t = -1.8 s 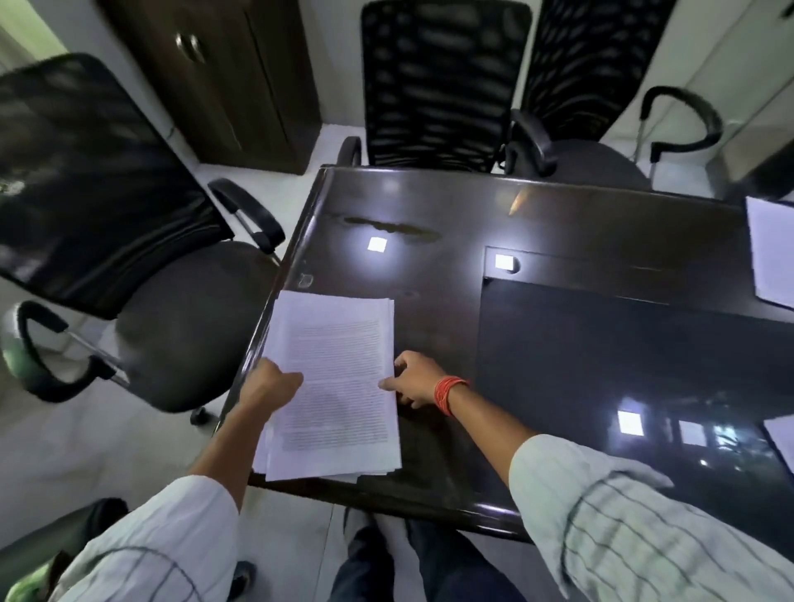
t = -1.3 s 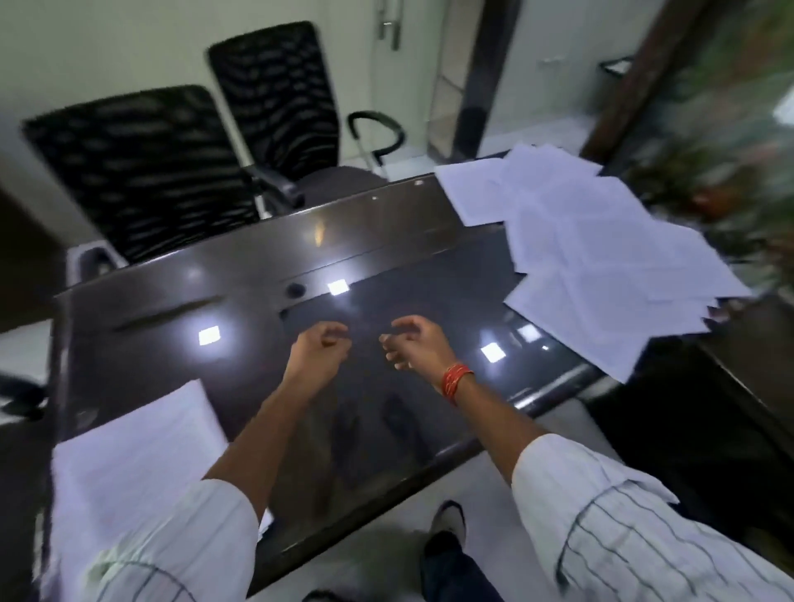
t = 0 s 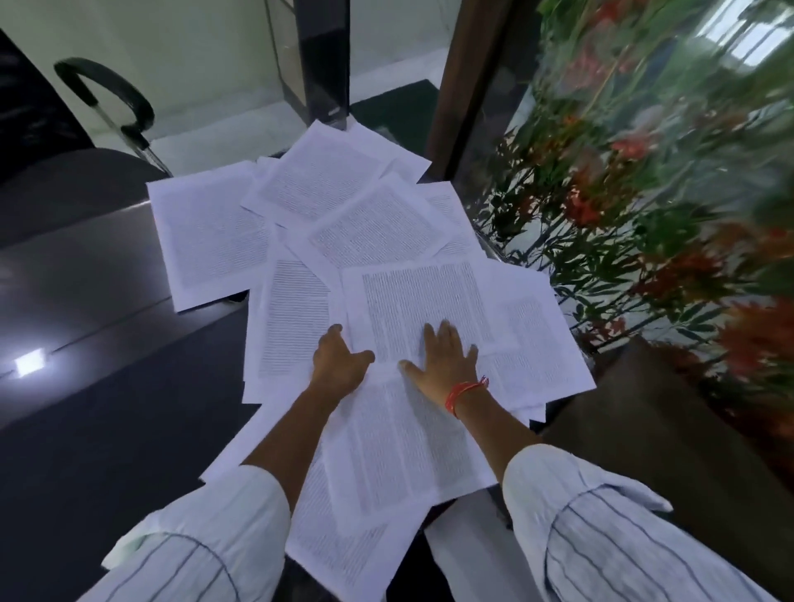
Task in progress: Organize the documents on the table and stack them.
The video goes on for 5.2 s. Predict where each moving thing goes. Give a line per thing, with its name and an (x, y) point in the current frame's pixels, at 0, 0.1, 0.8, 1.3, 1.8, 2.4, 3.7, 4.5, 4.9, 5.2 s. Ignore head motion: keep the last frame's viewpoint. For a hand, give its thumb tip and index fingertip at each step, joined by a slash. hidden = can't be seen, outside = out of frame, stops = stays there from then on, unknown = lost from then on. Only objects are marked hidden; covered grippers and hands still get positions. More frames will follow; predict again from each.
stack of printed papers: (419, 310) (415, 317) (427, 333) (377, 337) (336, 356) (401, 367) (426, 445) (402, 367) (398, 360) (387, 344)
printed paper sheet: (527, 341) (527, 341) (517, 388) (570, 316) (473, 280) (413, 376) hidden hidden hidden hidden
left hand: (373, 354)/(337, 326) (375, 350)/(338, 323) (395, 354)/(352, 303) (322, 364)/(320, 344) (293, 370)/(293, 352) (334, 388)/(320, 374) (450, 488)/(455, 496) (413, 393)/(391, 404) (421, 371)/(386, 417) (377, 393)/(355, 411)
right hand: (403, 359)/(430, 324) (402, 363)/(427, 336) (550, 371)/(596, 364) (645, 337)/(642, 326) (546, 310)/(538, 301) (467, 354)/(475, 350) (423, 433)/(406, 368) (407, 330)/(401, 298) (412, 343)/(400, 309) (412, 319)/(386, 316)

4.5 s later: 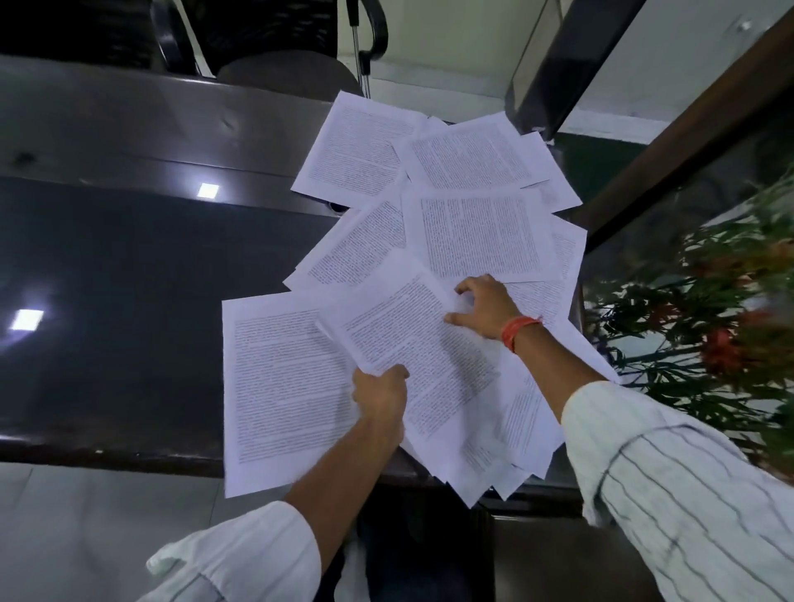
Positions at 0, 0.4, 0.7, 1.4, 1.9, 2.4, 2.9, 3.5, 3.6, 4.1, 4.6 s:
stack of printed papers: (416, 348) (418, 340) (412, 311) (298, 374) (287, 202) (240, 290) (256, 315) (285, 300) (287, 298) (279, 305) (217, 207)
printed paper sheet: (480, 235) (480, 235) (480, 235) (480, 235) (480, 235) (480, 235) (480, 235) (463, 247) (424, 278) (284, 309) hidden
left hand: (406, 371)/(384, 368) (427, 361)/(374, 376) (373, 341)/(351, 347) (270, 374)/(252, 364) (212, 254)/(218, 219) (198, 316)/(192, 282) (228, 293)/(237, 284) (261, 277)/(272, 266) (261, 276)/(271, 264) (262, 277)/(271, 272) (174, 215)/(184, 191)
right hand: (443, 321)/(459, 295) (440, 337)/(453, 305) (445, 303)/(429, 290) (299, 386)/(353, 354) (328, 261)/(336, 244) (300, 303)/(305, 274) (326, 272)/(345, 272) (413, 273)/(421, 264) (369, 253)/(383, 246) (286, 205)/(290, 223) (263, 227)/(284, 206)

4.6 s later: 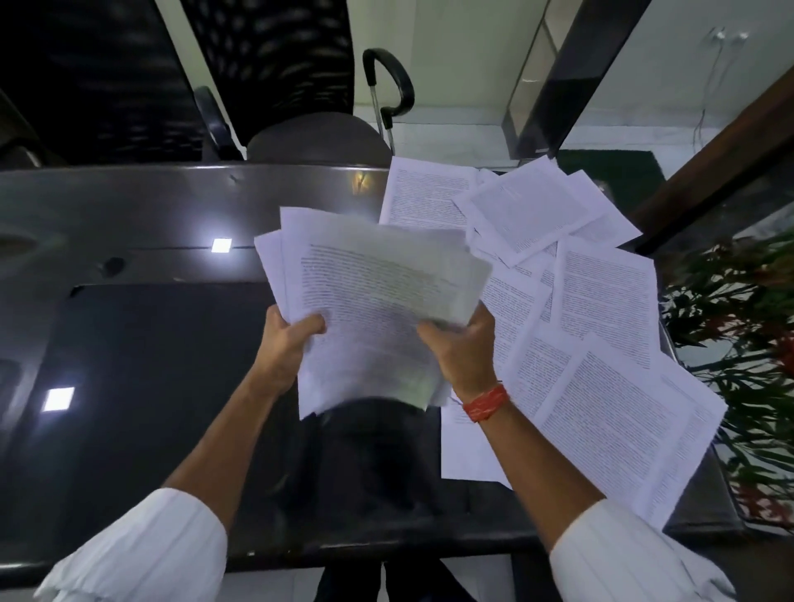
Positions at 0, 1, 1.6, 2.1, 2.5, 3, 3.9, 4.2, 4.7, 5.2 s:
stack of printed papers: (370, 310) (347, 340) (112, 391) outside outside outside outside outside outside hidden
left hand: (332, 324)/(339, 301) (320, 356)/(304, 331) (108, 380)/(87, 346) outside outside outside outside outside outside outside/(90, 430)
right hand: (415, 323)/(426, 298) (397, 370)/(400, 350) (241, 342)/(245, 322) outside outside outside outside outside outside outside

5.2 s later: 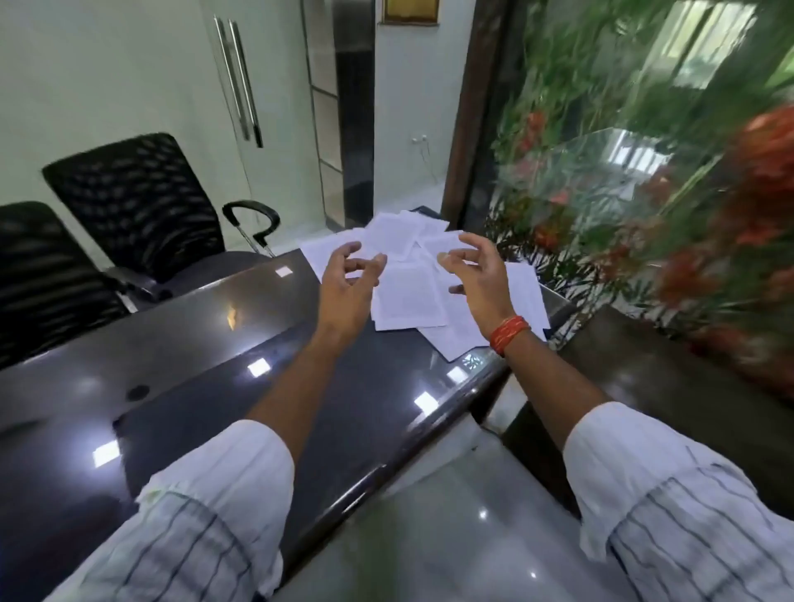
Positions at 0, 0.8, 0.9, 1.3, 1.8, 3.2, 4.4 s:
stack of printed papers: (407, 295) (410, 299) (410, 300) (404, 306) (404, 325) (396, 311) (358, 245)
left hand: (381, 256)/(364, 246) (404, 305)/(373, 305) (405, 306)/(372, 304) (403, 297)/(373, 302) (396, 313)/(391, 321) (357, 302)/(385, 318) (369, 264)/(365, 239)
right hand: (441, 258)/(456, 242) (435, 295)/(445, 286) (431, 301)/(439, 286) (431, 311)/(432, 303) (395, 274)/(396, 269) (401, 309)/(394, 301) (398, 254)/(400, 236)

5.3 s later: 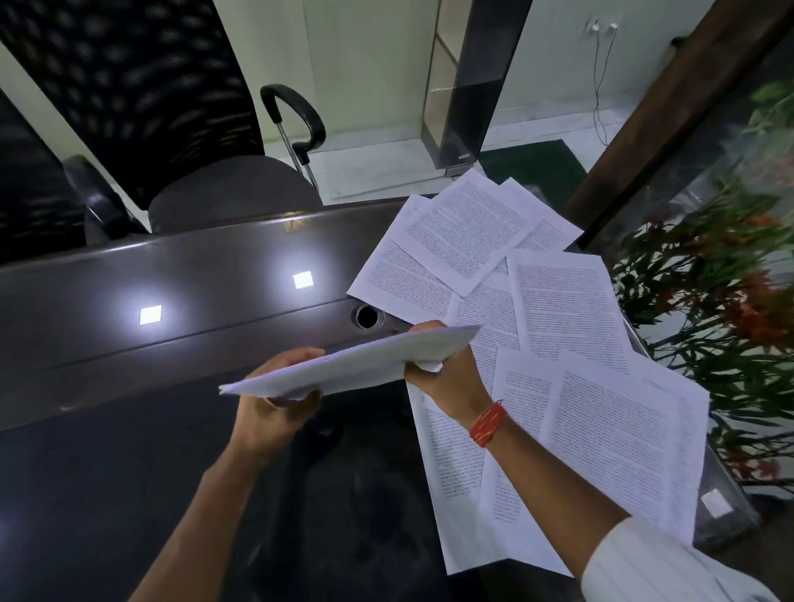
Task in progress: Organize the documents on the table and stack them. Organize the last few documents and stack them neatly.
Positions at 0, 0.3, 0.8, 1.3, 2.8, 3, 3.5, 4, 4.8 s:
stack of printed papers: (354, 366) (341, 346) (316, 348) (312, 352) (300, 335) (300, 338) (321, 375) (319, 367) (253, 486)
printed paper sheet: (465, 231) (465, 231) (452, 229) (412, 247) hidden hidden hidden hidden hidden
left hand: (324, 390)/(323, 350) (306, 352)/(307, 339) (285, 359)/(285, 351) (284, 359)/(284, 353) (290, 382)/(289, 361) (291, 390)/(289, 363) (295, 444)/(299, 399) (311, 392)/(307, 377) (246, 428)/(237, 391)
right hand: (402, 370)/(406, 338) (405, 285)/(424, 279) (394, 320)/(434, 268) (398, 321)/(405, 281) (399, 360)/(450, 317) (405, 350)/(451, 315) (378, 317)/(394, 313) (344, 315)/(402, 288) (358, 382)/(370, 348)

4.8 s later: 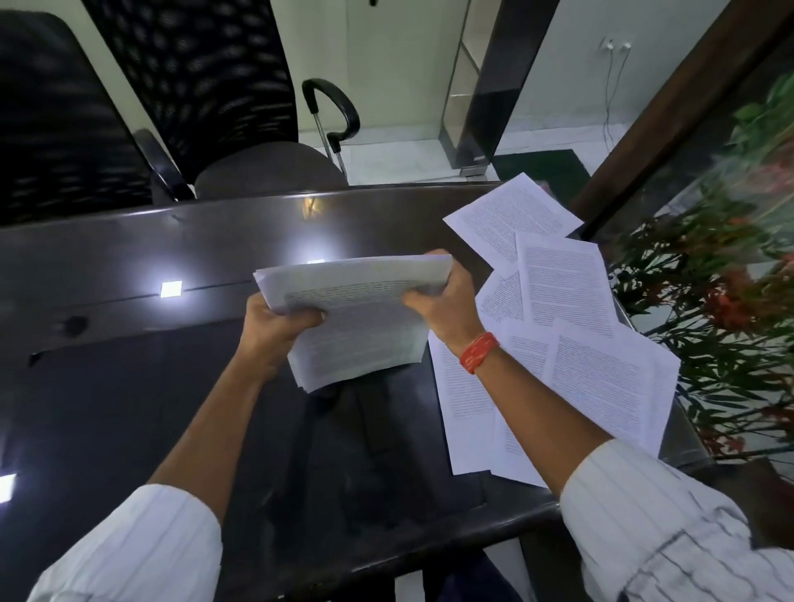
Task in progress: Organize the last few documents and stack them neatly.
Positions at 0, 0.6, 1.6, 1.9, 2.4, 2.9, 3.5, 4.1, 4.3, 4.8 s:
stack of printed papers: (357, 317) (366, 318) (113, 495) outside outside outside outside hidden hidden hidden
left hand: (324, 317)/(319, 292) (329, 333)/(324, 309) (116, 478)/(115, 463) outside outside outside outside (413, 498)/(417, 486) (456, 451)/(456, 436) (513, 396)/(497, 370)
right hand: (402, 298)/(413, 273) (405, 323)/(407, 303) (233, 400)/(234, 388) outside outside outside (2, 515)/outside (486, 511)/(505, 509) (519, 449)/(546, 447) (530, 406)/(567, 389)

